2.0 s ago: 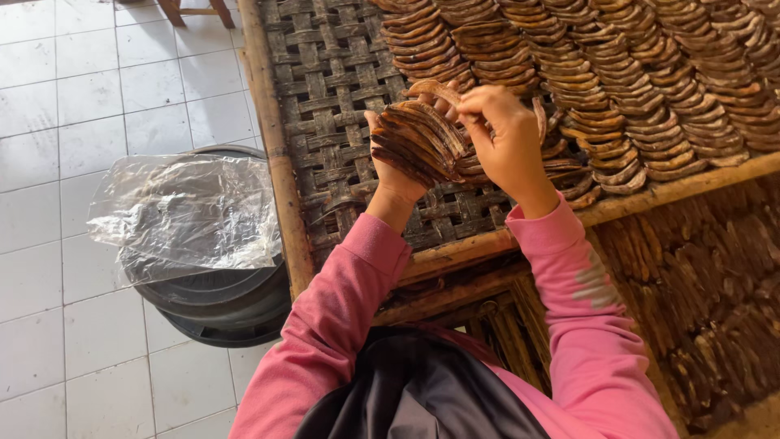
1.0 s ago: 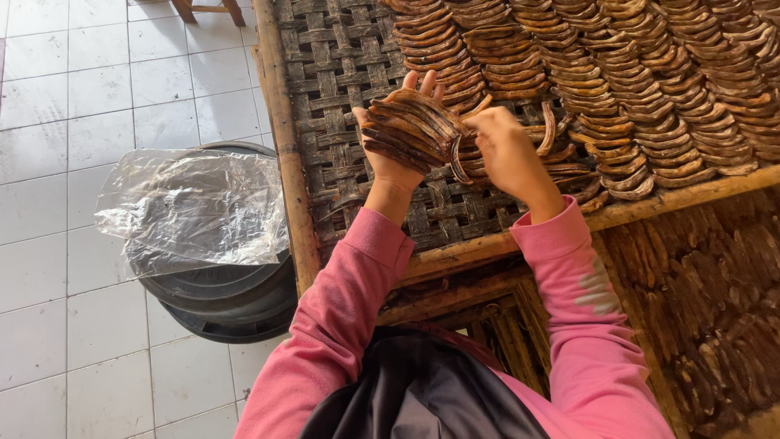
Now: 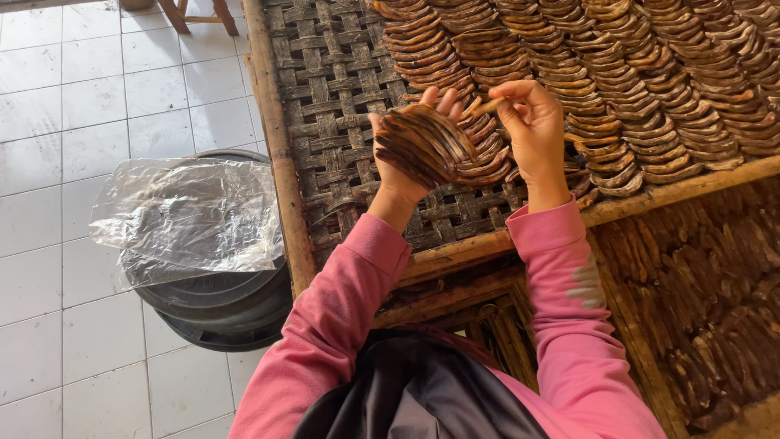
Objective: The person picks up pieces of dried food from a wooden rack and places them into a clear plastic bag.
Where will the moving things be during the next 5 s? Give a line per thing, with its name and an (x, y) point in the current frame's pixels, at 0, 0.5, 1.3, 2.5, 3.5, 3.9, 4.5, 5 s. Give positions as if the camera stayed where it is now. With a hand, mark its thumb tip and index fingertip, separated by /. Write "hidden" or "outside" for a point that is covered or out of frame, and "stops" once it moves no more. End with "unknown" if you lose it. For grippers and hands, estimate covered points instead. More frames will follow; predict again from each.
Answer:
stack of dried banana slices: (423, 144) (435, 151) (420, 140) (414, 128) (410, 130) (407, 125) (390, 147) outside
curved dried banana slice: (486, 107) (466, 128) hidden hidden hidden hidden hidden hidden
pale dried banana slice: (538, 125) (538, 125) (538, 118) (437, 97) hidden hidden hidden hidden
left hand: (367, 114)/(435, 86) (388, 112)/(459, 103) (366, 110)/(438, 86) (360, 104)/(428, 82) (355, 104)/(426, 82) (352, 104)/(423, 79) (331, 121)/(401, 88) outside
right hand: (493, 95)/(495, 90) (477, 114)/(465, 117) (527, 136)/(546, 114) (465, 128)/(458, 99) (456, 143)/(448, 108) (444, 146)/(445, 104) (429, 190)/(423, 123) outside

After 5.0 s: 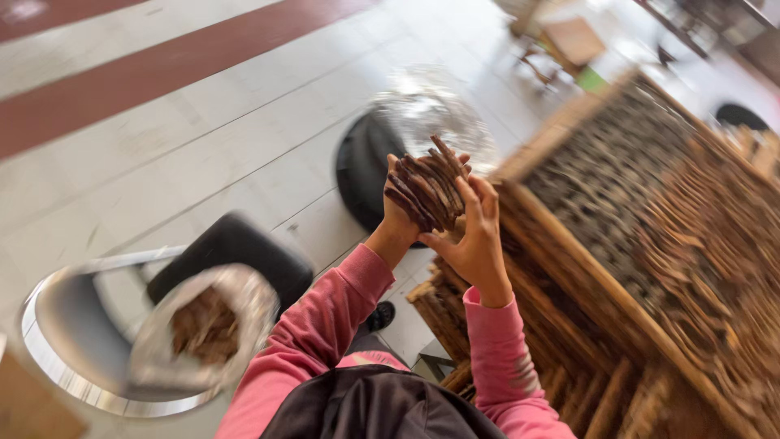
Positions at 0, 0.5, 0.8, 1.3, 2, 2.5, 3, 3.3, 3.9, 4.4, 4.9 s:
stack of dried banana slices: (427, 189) (229, 339) (182, 386) (133, 366) (84, 353) (126, 277) (118, 295) (66, 310) (68, 320) (150, 290) (87, 276)
thin dried banana slice: hidden hidden hidden hidden hidden hidden (187, 248) (207, 292) hidden hidden hidden
left hand: (387, 149)/(451, 146) (171, 338)/(220, 309) (119, 393)/(183, 344) (58, 392)/(119, 323) (9, 358)/(88, 307) (75, 254)/(136, 236) (62, 273)/(135, 252) outside/(76, 262) outside/(85, 271) (105, 267)/(164, 247) (24, 264)/(98, 226)
right hand: (423, 239)/(463, 182) (237, 301)/(233, 290) (216, 287)/(217, 283) (207, 281)/(208, 271) (191, 274)/(197, 266) (178, 258)/(179, 249) (194, 267)/(197, 260) (213, 291)/(215, 286) (199, 291)/(202, 282) (175, 269)/(177, 262) (228, 286)/(230, 283)

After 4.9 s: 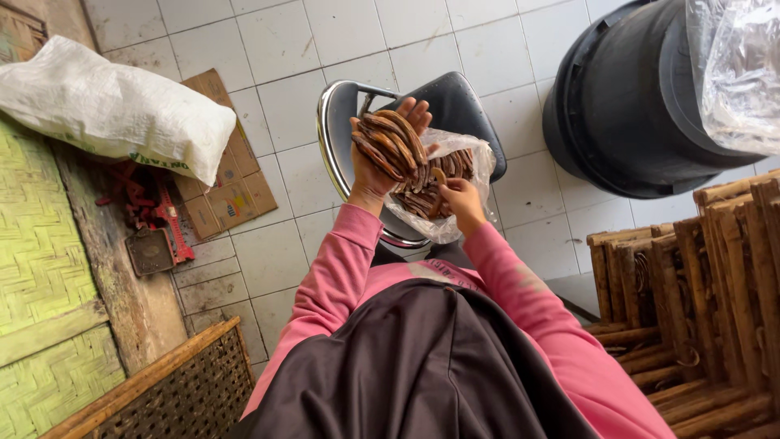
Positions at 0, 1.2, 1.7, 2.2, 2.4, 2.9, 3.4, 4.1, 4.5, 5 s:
stack of dried banana slices: (389, 144) (413, 170) (401, 173) (395, 163) (391, 168) (390, 173) (425, 188) (372, 205) (374, 204) (410, 187)
left hand: (350, 116)/(410, 98) (389, 125)/(446, 129) (378, 133)/(433, 141) (356, 141)/(406, 133) (354, 144)/(409, 138) (357, 142)/(414, 141) (396, 150)/(448, 148) (332, 183)/(379, 151) (341, 173)/(391, 151) (379, 150)/(434, 140)
right hand: (442, 185)/(442, 181) (439, 157)/(445, 143) (482, 168)/(478, 160) (424, 159)/(430, 150) (421, 162)/(429, 155) (419, 162)/(425, 155) (437, 177)/(441, 168) (427, 154)/(433, 150) (424, 160)/(434, 150) (436, 176)/(438, 167)

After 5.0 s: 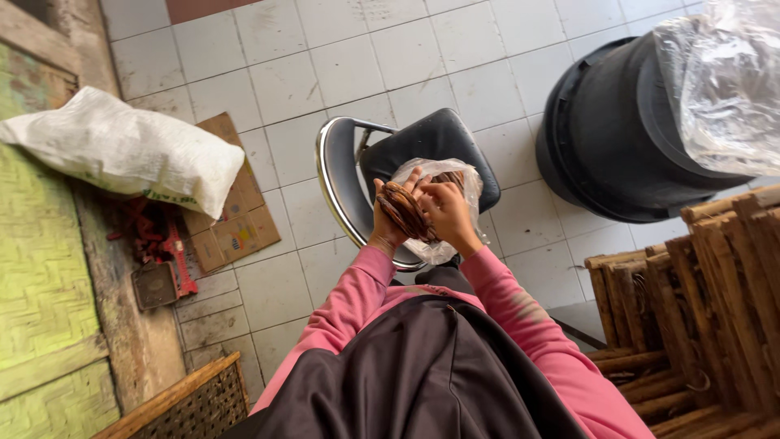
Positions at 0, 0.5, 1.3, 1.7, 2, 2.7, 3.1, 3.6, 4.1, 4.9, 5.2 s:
stack of dried banana slices: (401, 210) (370, 209) (366, 222) (393, 206) (409, 204) (385, 207) (390, 206) (389, 209) (408, 202) (419, 175) (391, 179)
thin dried banana slice: hidden hidden hidden hidden hidden hidden hidden hidden hidden (439, 150) (451, 211)
left hand: (371, 175)/(421, 165) (334, 184)/(376, 157) (331, 195)/(378, 173) (361, 173)/(408, 158) (382, 166)/(432, 158) (348, 178)/(388, 159) (354, 174)/(395, 156) (357, 174)/(398, 160) (377, 167)/(420, 153) (391, 136)/(441, 129) (357, 145)/(403, 123)
right hand: (425, 199)/(427, 191) (444, 204)/(448, 197) (424, 189)/(433, 184) (434, 192)/(435, 186) (422, 197)/(426, 188) (448, 197)/(450, 189) (437, 189)/(438, 180) (435, 193)/(437, 184) (427, 196)/(428, 187) (444, 167)/(449, 151) (455, 200)/(457, 187)

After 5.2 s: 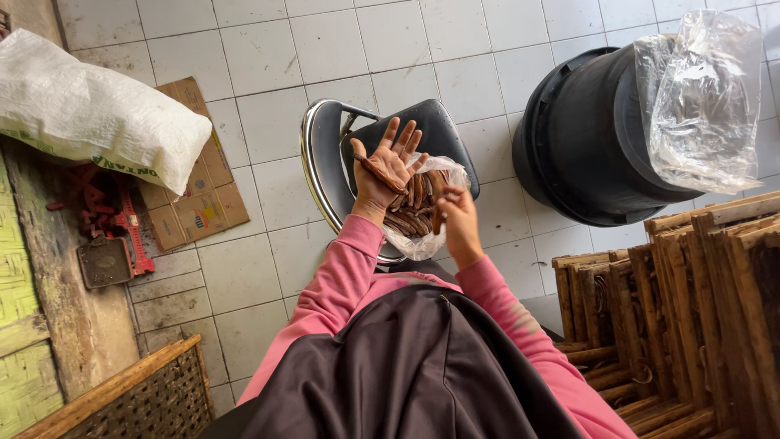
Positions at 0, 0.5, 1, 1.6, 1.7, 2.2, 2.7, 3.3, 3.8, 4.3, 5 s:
stack of dried banana slices: (381, 174) (382, 191) (384, 188) (393, 176) (390, 175) (382, 182) (375, 194) (386, 190) (398, 172) hidden hidden
left hand: (348, 136)/(398, 117) (352, 147)/(403, 135) (353, 145)/(403, 132) (372, 148)/(416, 143) (365, 149)/(411, 140) (352, 150)/(392, 138) (346, 161)/(386, 149) (362, 152)/(403, 146) (377, 144)/(420, 137) (349, 142)/(372, 133) (348, 157)/(367, 150)
right hand: (442, 199)/(445, 186) (425, 176)/(432, 163) (423, 177)/(428, 174) (405, 190)/(408, 179) (410, 188)/(415, 180) (421, 186)/(427, 183) (430, 176)/(441, 168) (427, 182)/(434, 168) (416, 186)/(418, 172) (424, 180)/(419, 178) (441, 171)/(446, 176)

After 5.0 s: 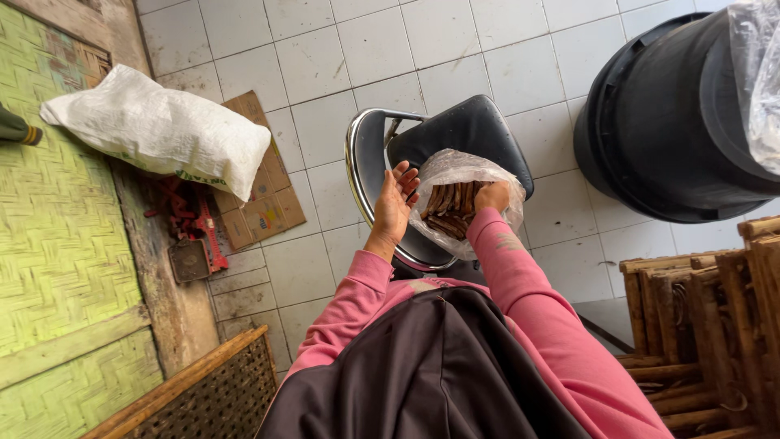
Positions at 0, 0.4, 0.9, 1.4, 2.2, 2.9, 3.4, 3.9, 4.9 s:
left hand: (387, 171)/(406, 163) (410, 172)/(428, 168) (610, 251)/(629, 250) outside outside outside outside outside outside
right hand: (487, 176)/(492, 180) (473, 192)/(478, 186) (581, 256)/(579, 246) outside outside outside outside outside outside

